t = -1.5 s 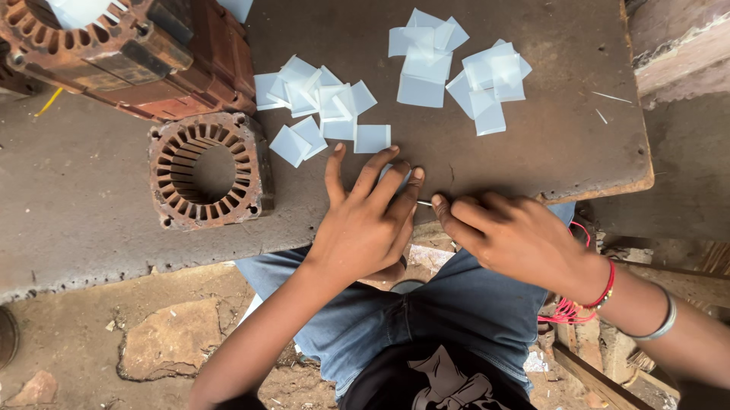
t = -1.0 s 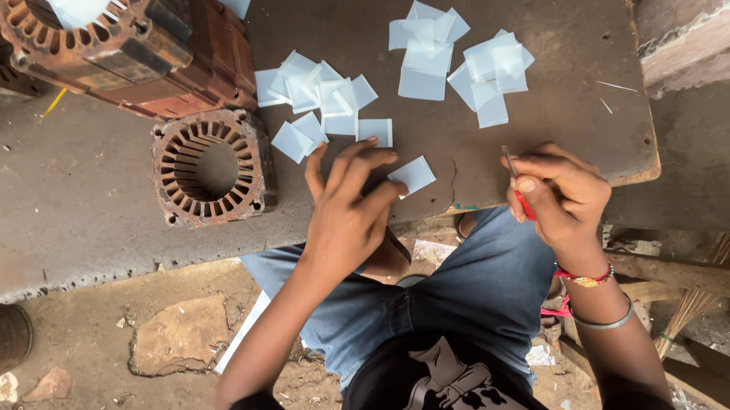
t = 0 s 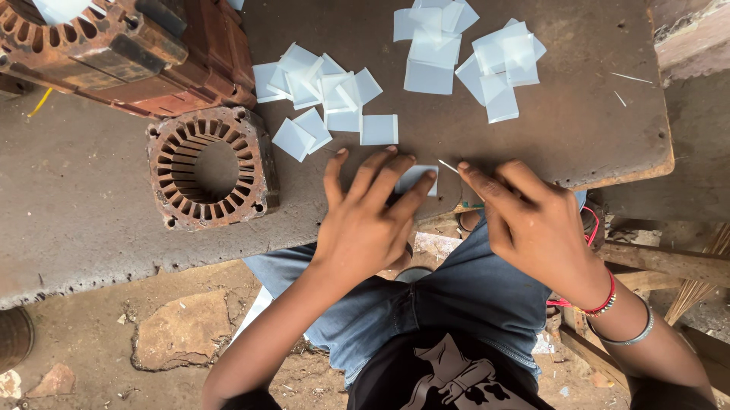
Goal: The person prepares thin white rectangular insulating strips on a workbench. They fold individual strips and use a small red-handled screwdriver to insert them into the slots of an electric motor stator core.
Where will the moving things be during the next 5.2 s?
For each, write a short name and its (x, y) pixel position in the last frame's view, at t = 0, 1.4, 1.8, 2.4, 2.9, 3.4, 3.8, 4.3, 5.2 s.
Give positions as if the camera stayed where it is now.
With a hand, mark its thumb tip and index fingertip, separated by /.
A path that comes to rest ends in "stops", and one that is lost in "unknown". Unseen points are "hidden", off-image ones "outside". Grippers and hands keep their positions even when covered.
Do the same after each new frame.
red-handled screwdriver: (455, 170) (448, 185) (443, 203) (471, 170) (511, 180) (454, 179) (451, 172) (449, 179) (446, 192)
white insulating strip: (417, 180) (414, 178) (413, 176) (402, 174) (354, 110) stops
white insulating strip: (429, 77) (429, 77) (429, 77) (429, 77) (432, 121) (420, 183) (417, 173) (411, 171) (421, 177)
left hand: (418, 212)/(428, 176) (443, 207)/(432, 172) (446, 218)/(433, 173) (415, 221)/(405, 188) (448, 172)/(435, 120) (420, 219)/(432, 186) (419, 216)/(429, 181) (427, 202)/(432, 180) (422, 223)/(427, 196)
right hand: (496, 197)/(462, 167) (485, 214)/(456, 183) (497, 217)/(460, 200) (499, 198)/(474, 169) (519, 184)/(509, 172) (497, 211)/(462, 180) (485, 205)/(459, 173) (485, 227)/(455, 209) (499, 218)/(458, 188)

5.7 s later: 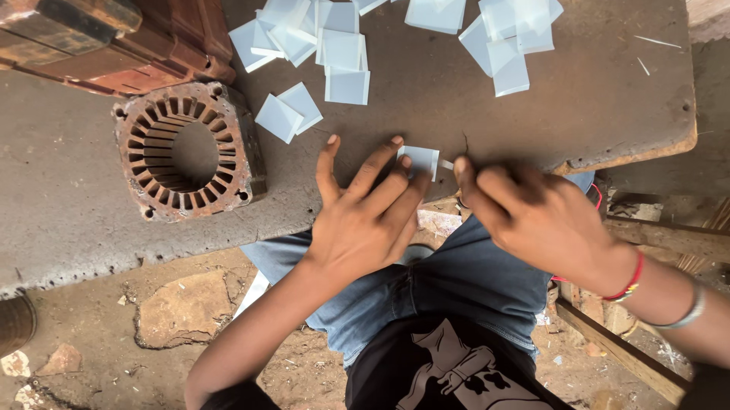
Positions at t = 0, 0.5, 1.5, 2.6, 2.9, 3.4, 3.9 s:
red-handled screwdriver: (449, 165) (549, 183) (462, 159) (449, 170) (458, 144) (434, 193) (470, 211)
white insulating strip: (417, 163) (390, 138) (353, 109) stops
white insulating strip: (435, 14) (435, 14) (416, 152) (418, 148) (419, 144) (413, 157) (419, 163)
left hand: (420, 206)/(425, 172) (415, 195)/(400, 152) (443, 210)/(437, 151) (410, 203)/(427, 169) (416, 193)/(428, 164) (425, 181)/(430, 153) (400, 198)/(424, 177)
right hand: (497, 198)/(461, 163) (555, 166)/(540, 145) (508, 188)/(473, 156) (504, 204)/(461, 165) (495, 190)/(466, 145) (486, 209)/(455, 191) (519, 230)/(481, 210)

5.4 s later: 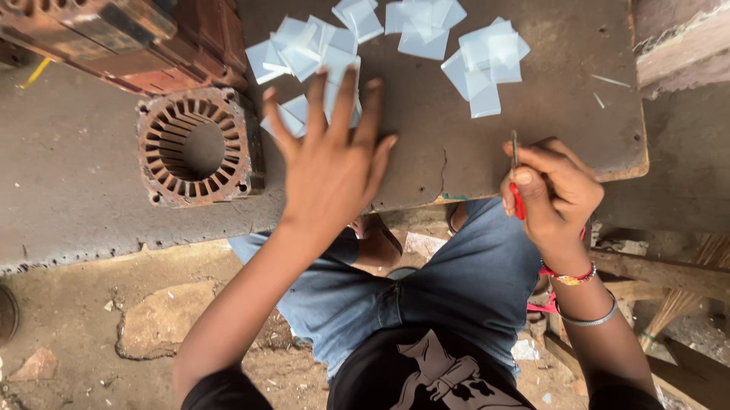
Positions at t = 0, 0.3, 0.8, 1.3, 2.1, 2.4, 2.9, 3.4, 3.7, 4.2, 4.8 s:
red-handled screwdriver: (516, 178) (516, 183) (518, 174) (433, 178) (447, 194) (453, 200) (439, 167) (440, 180) (436, 171) (508, 176) (513, 178)
white insulating strip: (341, 100) (340, 95) (339, 86) stops
white insulating strip: (422, 42) (422, 42) (406, 168) (408, 168) (410, 158) (402, 170) (409, 170) (409, 167) (406, 167) (385, 154) (349, 121)
white insulating strip: hidden hidden (425, 36) (425, 36) (425, 36) (425, 36) (425, 36) (425, 36) (425, 36) (425, 36) (418, 123)
left hand: (391, 138)/(373, 84) (391, 32)/outside (394, 205)/(413, 168) (401, 210)/(415, 179) (392, 192)/(408, 176) (383, 194)/(402, 178) (414, 212)/(427, 176) (413, 206)/(422, 181) (414, 195)/(415, 164) (398, 196)/(400, 159) (415, 164)/(417, 106)
right hand: (519, 168)/(512, 152) (519, 171)/(510, 155) (520, 163)/(512, 152) (483, 204)/(445, 176) (473, 249)/(440, 241) (493, 216)/(462, 199) (483, 192)/(448, 166) (483, 199)/(452, 177) (474, 195)/(447, 170) (507, 166)/(500, 150) (517, 170)/(510, 159)

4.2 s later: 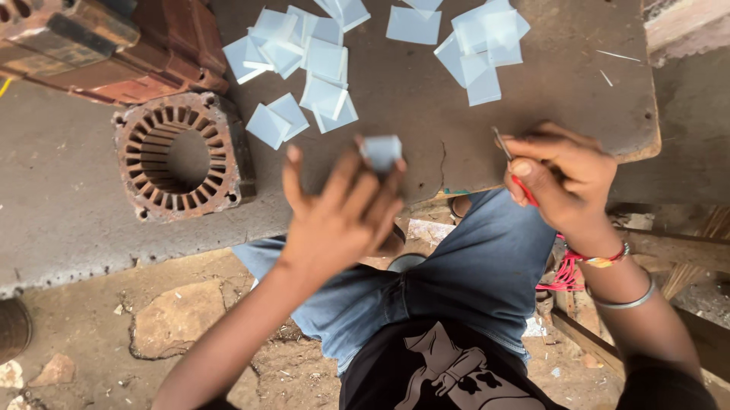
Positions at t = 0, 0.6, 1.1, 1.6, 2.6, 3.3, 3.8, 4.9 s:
red-handled screwdriver: (514, 171) (520, 173) (439, 164) (431, 172) hidden (439, 161) (433, 150) (547, 118)
white insulating strip: (381, 151) (340, 111) stops
white insulating strip: (413, 25) (415, 121) (397, 161) (399, 150) (396, 154) (396, 165) (400, 149) hidden
white insulating strip: hidden hidden hidden hidden hidden hidden (513, 121) (483, 129)
left hand: (397, 196)/(397, 157) (414, 161)/(413, 100) (410, 210)/(414, 170) (408, 202)/(411, 173) (410, 177)/(413, 155) (401, 203)/(413, 171) (405, 199)/(413, 171) (456, 149)/(488, 113)
right hand: (513, 160)/(505, 143) (524, 165)/(515, 152) (481, 198)/(448, 163) (489, 199)/(441, 168) (469, 236)/(432, 221) (483, 191)/(450, 160) (467, 181)/(445, 148) (559, 102)/(540, 98)

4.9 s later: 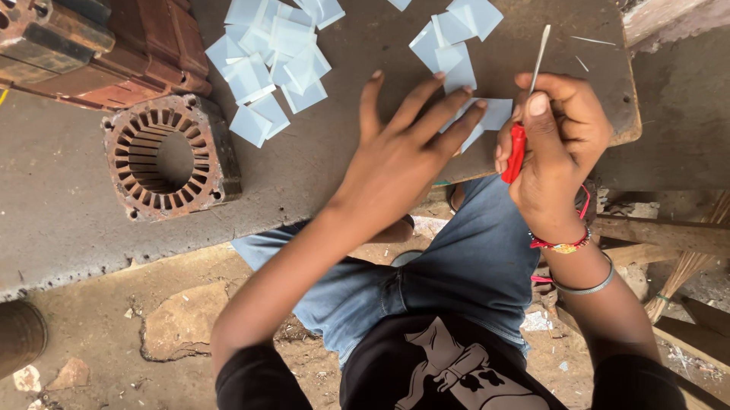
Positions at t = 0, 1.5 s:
red-handled screwdriver: (526, 112) (480, 135)
white insulating strip: (465, 125) (393, 170)
left hand: (440, 146)/(468, 109) (405, 202)/(388, 161)
right hand: (535, 95)/(519, 92) (487, 132)/(474, 132)

